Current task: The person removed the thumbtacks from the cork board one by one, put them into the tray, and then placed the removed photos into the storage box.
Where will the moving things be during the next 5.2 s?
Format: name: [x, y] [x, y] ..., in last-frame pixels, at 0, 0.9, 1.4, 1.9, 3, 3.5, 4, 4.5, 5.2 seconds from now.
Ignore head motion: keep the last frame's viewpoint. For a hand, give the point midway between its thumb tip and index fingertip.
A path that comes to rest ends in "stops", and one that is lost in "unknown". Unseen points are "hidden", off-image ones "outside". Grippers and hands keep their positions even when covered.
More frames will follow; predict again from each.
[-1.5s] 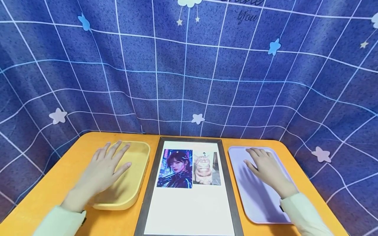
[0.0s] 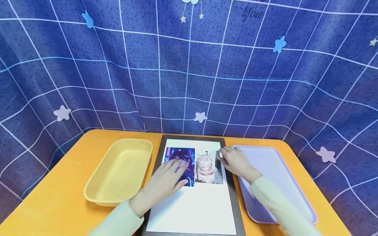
left hand: [184, 172] [195, 170] [198, 169] stops
right hand: [216, 156] [206, 151] [205, 150] stops

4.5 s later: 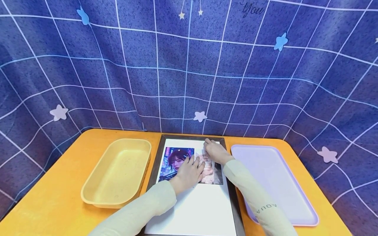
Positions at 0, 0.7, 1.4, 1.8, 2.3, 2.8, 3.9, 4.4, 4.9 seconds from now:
right hand: [202, 152] [202, 150] [202, 149] [202, 150] [201, 154] [201, 154] [202, 152] [207, 150] [221, 150]

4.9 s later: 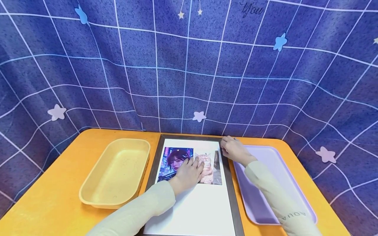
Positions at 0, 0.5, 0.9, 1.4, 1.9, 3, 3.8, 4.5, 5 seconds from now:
right hand: [220, 150] [237, 153] [240, 156] [239, 157] [232, 153] [214, 154] [213, 153] stops

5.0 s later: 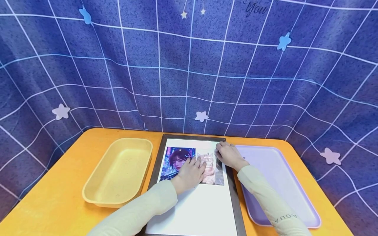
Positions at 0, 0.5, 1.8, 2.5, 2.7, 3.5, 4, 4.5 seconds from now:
cat photo: [210, 167] [210, 167] [210, 166] [210, 166] [210, 166] [210, 165] [211, 163] [212, 158]
left hand: [202, 169] [202, 169] [154, 151] [94, 157] [94, 159] [97, 161] stops
right hand: [213, 152] [212, 152] [214, 152] [215, 152] [214, 152] [214, 150] [215, 145] [216, 141]

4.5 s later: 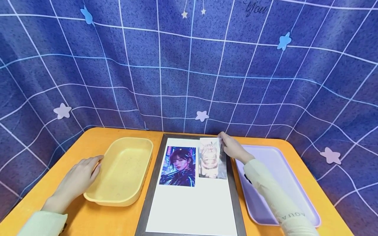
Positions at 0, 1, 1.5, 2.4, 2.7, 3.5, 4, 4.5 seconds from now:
cat photo: [212, 157] [196, 151] [168, 156] [138, 157] [130, 159] [125, 171] [124, 173] [124, 176]
right hand: [216, 140] [200, 132] [172, 135] [143, 134] [137, 137] [133, 155] stops

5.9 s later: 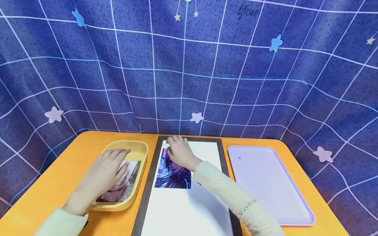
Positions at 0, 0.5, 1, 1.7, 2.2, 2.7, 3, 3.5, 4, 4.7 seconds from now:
left hand: [125, 156] [148, 162] [163, 169] [167, 175] stops
right hand: [164, 146] [174, 146] [175, 148] [173, 151] stops

